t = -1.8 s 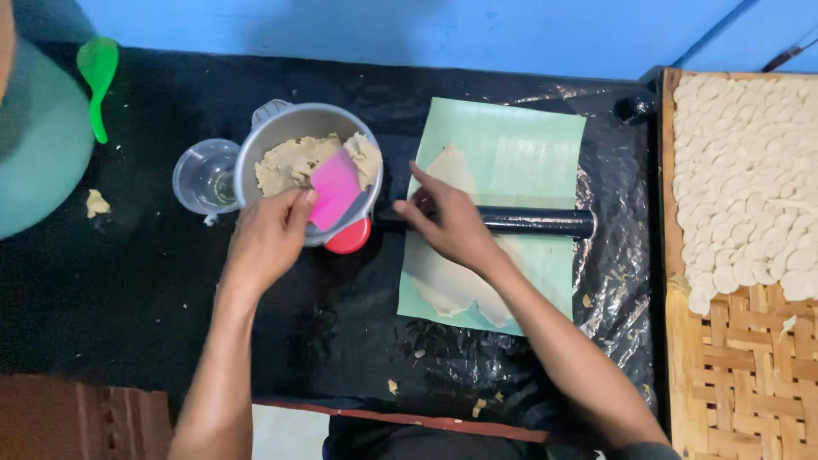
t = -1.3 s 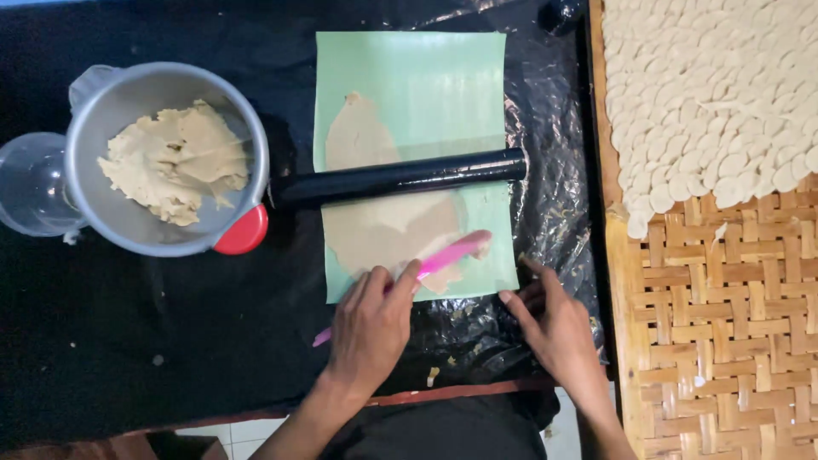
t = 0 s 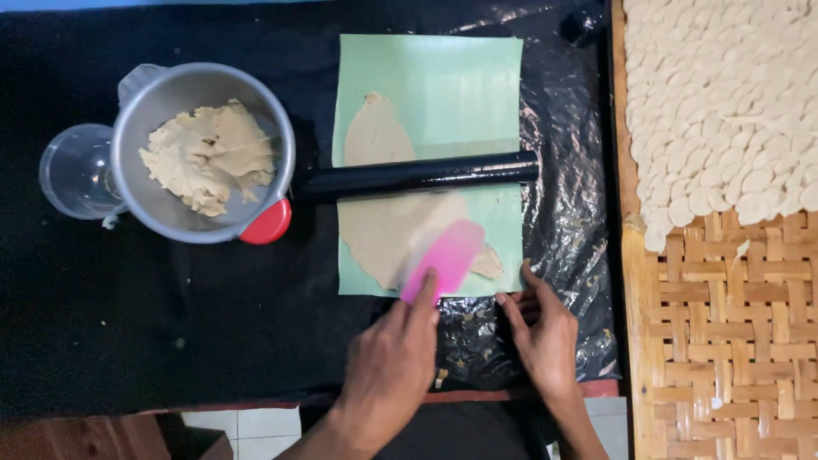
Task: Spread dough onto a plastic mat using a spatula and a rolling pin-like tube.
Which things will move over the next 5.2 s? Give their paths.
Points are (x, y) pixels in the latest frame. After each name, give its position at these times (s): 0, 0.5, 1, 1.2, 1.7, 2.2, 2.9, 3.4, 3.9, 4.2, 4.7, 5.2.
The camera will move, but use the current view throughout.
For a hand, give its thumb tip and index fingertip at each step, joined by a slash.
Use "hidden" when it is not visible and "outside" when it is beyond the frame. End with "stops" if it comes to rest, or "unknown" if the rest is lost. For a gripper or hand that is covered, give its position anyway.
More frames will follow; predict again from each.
pink spatula: (418, 291) (180, 212) (213, 189) stops
black rolling tube: (415, 175) (415, 175) (428, 171) (435, 229) (443, 279) (449, 245) (443, 278) (450, 256) (449, 214) (452, 220) (442, 249) (442, 287)
left hand: (436, 324)/(428, 269) (267, 186)/(244, 153) (420, 198)/(415, 157) (434, 250)/(432, 205) (446, 296)/(449, 249) (473, 225)/(445, 164) (431, 295)/(439, 260) (462, 243)/(436, 189) (463, 173)/(441, 139) (446, 245)/(441, 207) (451, 270)/(427, 205) (424, 303)/(433, 277)
right hand: (501, 297)/(526, 266) (500, 300)/(519, 279) (504, 290)/(521, 270) (552, 280)/(562, 271) (516, 267)/(525, 225) (519, 191)/(543, 154) (501, 302)/(531, 253) (508, 230)/(525, 187) (554, 116)/(564, 99) (536, 175)/(536, 172) (504, 237)/(530, 189) (521, 308)/(520, 272)

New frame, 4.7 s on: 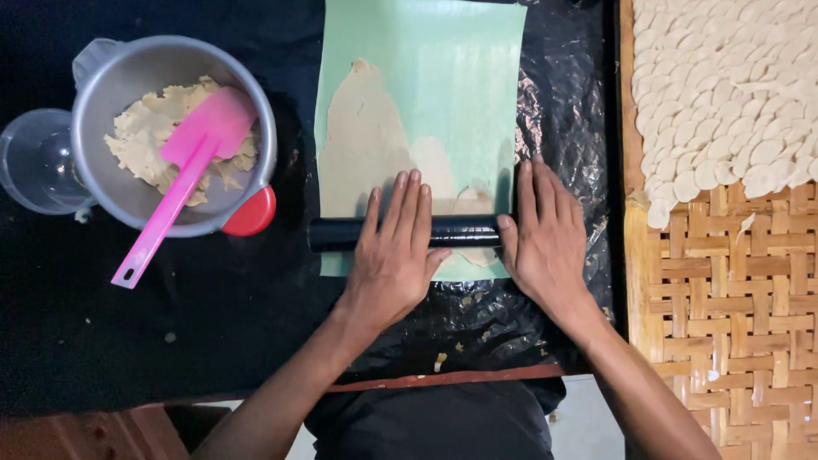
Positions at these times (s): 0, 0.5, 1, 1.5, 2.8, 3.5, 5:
black rolling tube: (438, 231) (440, 270) (442, 256) (441, 197) (433, 197) (438, 134) (437, 235)
left hand: (448, 253)/(422, 186) (422, 288)/(431, 262) (442, 270)/(428, 221) (448, 144)/(410, 87) (456, 184)/(428, 124) (451, 161)/(440, 114) (458, 241)/(436, 183)
right hand: (503, 216)/(529, 165) (519, 288)/(519, 253) (509, 269)/(518, 225) (506, 131)/(518, 85) (501, 161)/(514, 112) (561, 18)/(557, 18) (504, 204)/(516, 162)

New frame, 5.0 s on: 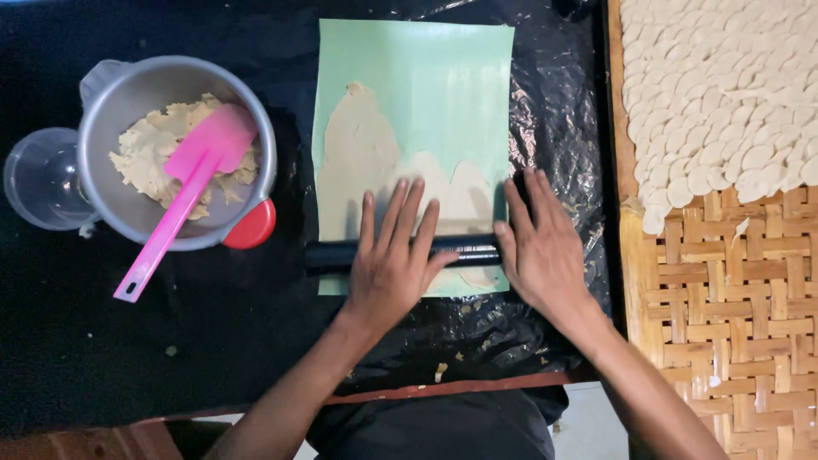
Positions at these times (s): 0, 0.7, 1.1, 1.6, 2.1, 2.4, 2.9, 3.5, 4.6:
pink spatula: (189, 194) (189, 194) (189, 194) (189, 194) (189, 194) (168, 186) (109, 195) (135, 177) (383, 199)
black rolling tube: (435, 252) (435, 207) (432, 240) (440, 156) (435, 148) (443, 148) (443, 148) (443, 148) (425, 100)
small lump of dough: hidden hidden hidden hidden hidden hidden hidden (224, 128) (455, 147)
left hand: (455, 259)/(432, 202) (456, 173)/(426, 116) (445, 257)/(423, 198) (468, 66)/outside (253, 163)/(203, 133) (191, 190)/(165, 177) (134, 183)/(146, 190) (177, 171)/(155, 171) (381, 218)/(372, 208)
right hand: (500, 221)/(512, 180) (493, 164)/(505, 117) (483, 257)/(499, 209) (502, 85)/(523, 37) (524, 50)/(529, 34) (303, 108)/(307, 76) (256, 133)/(266, 74) (258, 131)/(262, 72) (506, 92)/(507, 49)

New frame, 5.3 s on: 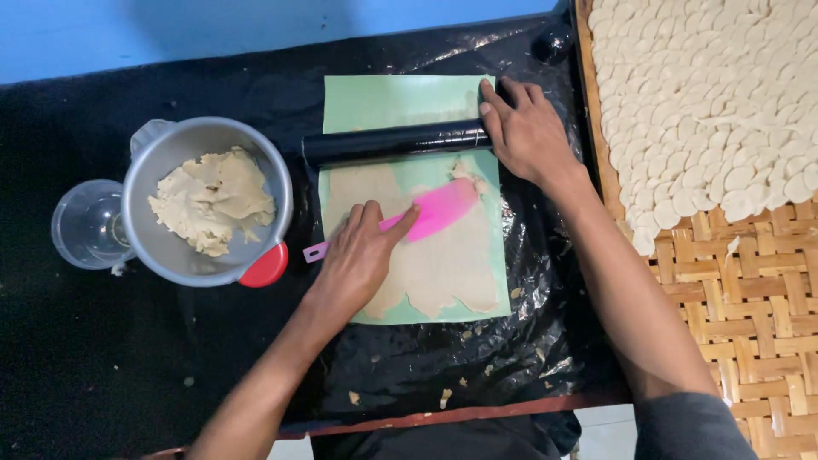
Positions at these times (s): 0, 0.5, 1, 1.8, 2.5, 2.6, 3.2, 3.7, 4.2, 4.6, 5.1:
pink spatula: (399, 224) (402, 224) (408, 252) (205, 224) stops
black rolling tube: (415, 139) (414, 145) (409, 170) (421, 198) (454, 145) (463, 139) (447, 238) (445, 205) (441, 220) (437, 240) (444, 267)
light green plastic mat: (413, 198) (409, 205) (406, 222) (399, 238) (428, 239) stops
small lump of dough: (470, 178) (470, 198) (468, 202) (482, 222) (482, 222) (482, 222) (482, 222) hidden hidden hidden hidden
left hand: (375, 240)/(413, 202) (389, 242)/(416, 207) (402, 271)/(431, 226) (304, 289)/(303, 304) (334, 274)/(336, 251) (351, 276)/(343, 255) (450, 254)/(452, 212) (473, 178)/(445, 135) (469, 241)/(466, 194) (462, 264)/(471, 214) (448, 278)/(459, 244)
right hand: (488, 108)/(486, 82) (483, 113)/(483, 71) (476, 133)/(472, 96) (474, 207)/(485, 166) (513, 192)/(524, 176) (527, 196)/(549, 175) (505, 253)/(523, 193) (515, 151)/(528, 111) (530, 162)/(526, 150) (515, 231)/(530, 180) (524, 273)/(534, 230)

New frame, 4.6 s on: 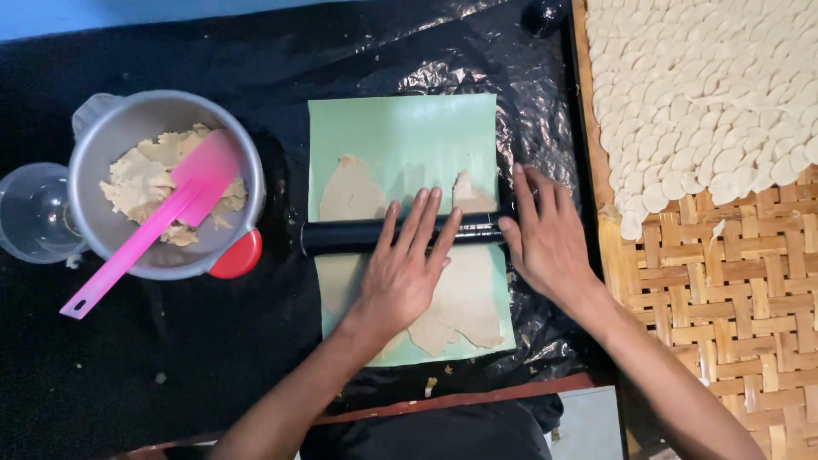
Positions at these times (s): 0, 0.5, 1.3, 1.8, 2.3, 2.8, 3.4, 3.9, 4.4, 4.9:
black rolling tube: (422, 231) (429, 260) (414, 230) (406, 200) (394, 143) (392, 186) (422, 220) (417, 200) (414, 178) (432, 239)
left hand: (447, 259)/(456, 208) (433, 275)/(444, 239) (457, 221)/(423, 167) (453, 208)/(430, 169) (408, 166)/(383, 125) (415, 199)/(397, 158) (455, 236)/(457, 198) (461, 174)/(433, 121) (445, 198)/(435, 156) (468, 254)/(455, 224)
right hand: (504, 222)/(520, 168) (511, 267)/(523, 223) (484, 191)/(497, 143) (472, 106)/(473, 98) (520, 134)/(508, 120) (495, 244)/(478, 209) (509, 209)/(512, 167) (493, 151)/(506, 107) (500, 86)/(499, 89) (507, 242)/(519, 198)

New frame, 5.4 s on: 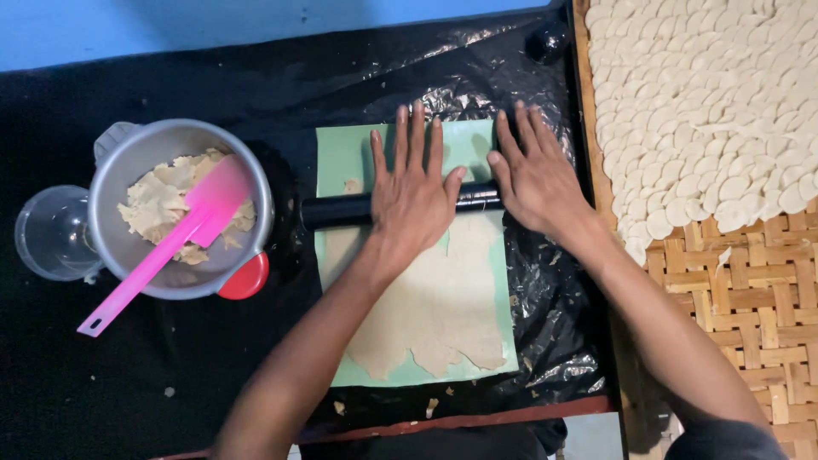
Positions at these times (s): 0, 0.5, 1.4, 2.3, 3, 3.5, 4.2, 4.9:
black rolling tube: (422, 203) (416, 160) (430, 188) (428, 251) (426, 251) (440, 305) (322, 273) (299, 295)
left hand: (462, 169)/(433, 118) (447, 68)/(420, 36) (473, 225)/(449, 148) (443, 268)/(449, 239) (465, 288)/(439, 222) (446, 329)/(444, 290) (345, 283)/(309, 268) (198, 230)/(165, 216)
right hand: (494, 154)/(506, 111) (520, 47)/(536, 34) (514, 160)/(532, 136) (520, 247)/(526, 239) (500, 252)/(527, 198) (543, 308)/(551, 283) (509, 196)/(509, 177) (280, 156)/(285, 123)

